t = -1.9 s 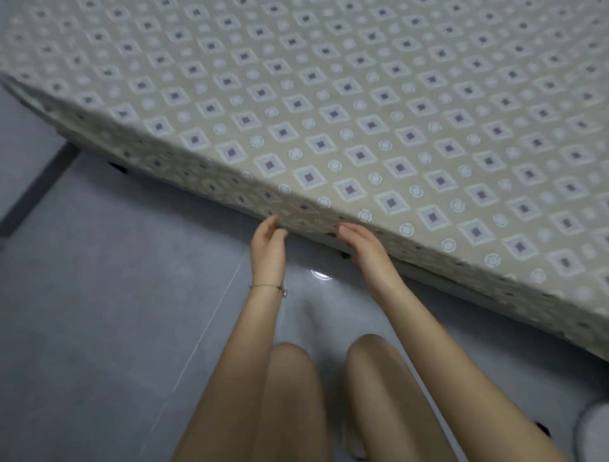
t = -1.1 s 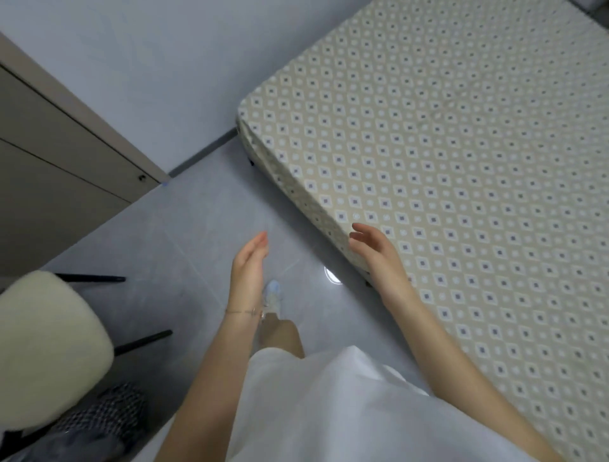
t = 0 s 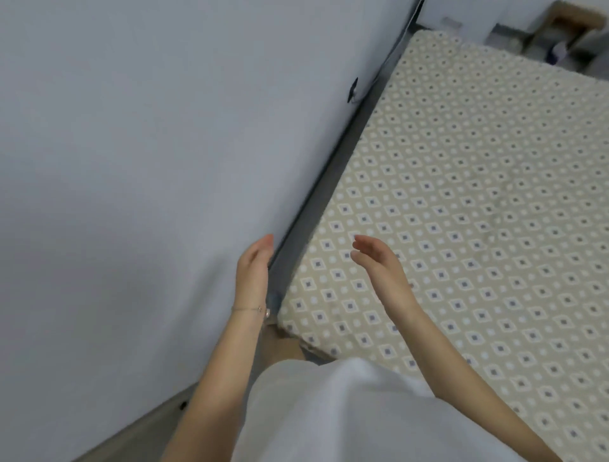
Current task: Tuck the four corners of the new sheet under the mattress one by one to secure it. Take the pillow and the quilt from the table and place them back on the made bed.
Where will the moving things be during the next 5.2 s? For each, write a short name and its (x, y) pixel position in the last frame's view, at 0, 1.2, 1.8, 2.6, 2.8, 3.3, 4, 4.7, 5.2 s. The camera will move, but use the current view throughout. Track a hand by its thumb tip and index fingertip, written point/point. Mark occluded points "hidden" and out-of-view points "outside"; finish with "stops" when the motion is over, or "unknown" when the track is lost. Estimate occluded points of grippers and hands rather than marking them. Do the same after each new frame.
left hand: (270, 246)/(272, 234) (444, 116)/(455, 122) (469, 113)/(481, 119) outside outside outside outside outside outside
right hand: (352, 252)/(354, 235) (455, 180)/(468, 190) (477, 163)/(492, 175) (533, 21)/(546, 34) outside/(547, 2) outside outside outside outside

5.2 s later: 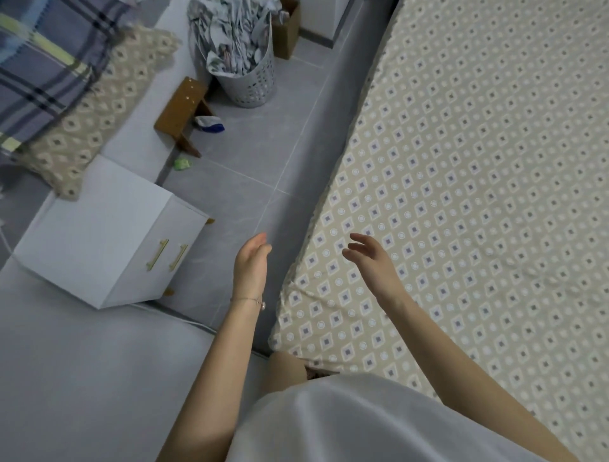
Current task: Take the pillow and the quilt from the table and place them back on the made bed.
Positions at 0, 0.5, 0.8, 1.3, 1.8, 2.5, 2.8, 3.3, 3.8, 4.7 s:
purple plaid pillow: (40, 62) (40, 62) (40, 62) (40, 62) (40, 62) (40, 62) (40, 62) (40, 62) (34, 58) outside
left hand: (266, 247)/(262, 231) (278, 247)/(274, 230) (262, 212)/(265, 198) (170, 145)/(181, 137) (153, 112)/(163, 104) (59, 23)/(65, 25) outside outside outside outside
right hand: (345, 249)/(349, 233) (356, 258)/(361, 243) (329, 232)/(339, 221) (218, 170)/(234, 162) (209, 138)/(225, 131) (123, 3)/outside outside outside outside outside

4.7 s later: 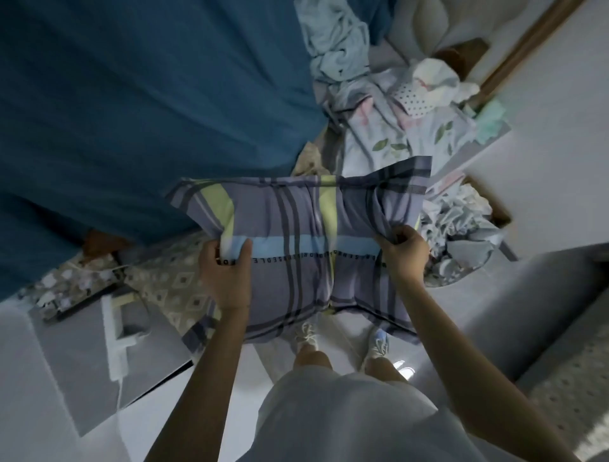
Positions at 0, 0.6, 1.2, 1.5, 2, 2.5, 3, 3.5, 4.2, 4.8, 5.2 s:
purple plaid pillow: (309, 255) (542, 328) outside outside outside outside outside stops
left hand: (249, 239)/(233, 244) (591, 297)/(580, 290) outside outside outside outside outside outside outside (497, 339)/(469, 323) (349, 367)/(324, 363)
right hand: (379, 234)/(391, 244) outside outside outside outside outside outside outside outside (580, 334)/(566, 308) (411, 308)/(400, 294)

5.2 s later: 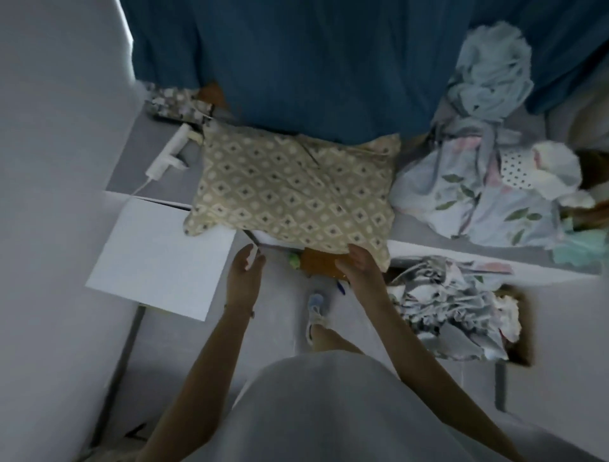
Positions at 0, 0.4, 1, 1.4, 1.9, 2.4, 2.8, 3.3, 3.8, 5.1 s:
beige diamond-patterned pillow: (295, 191) (295, 191) (298, 212) (297, 209) (327, 269) (410, 396) outside outside outside outside
left hand: (260, 254)/(250, 243) (234, 208)/(227, 205) (229, 164)/(208, 163) (234, 147)/(226, 158) (292, 189)/(281, 187) (471, 371)/(457, 347) outside outside outside outside
right hand: (339, 262)/(343, 251) (315, 200)/(327, 197) (342, 181)/(374, 195) (325, 175)/(337, 185) (370, 265)/(382, 273) outside outside outside outside outside

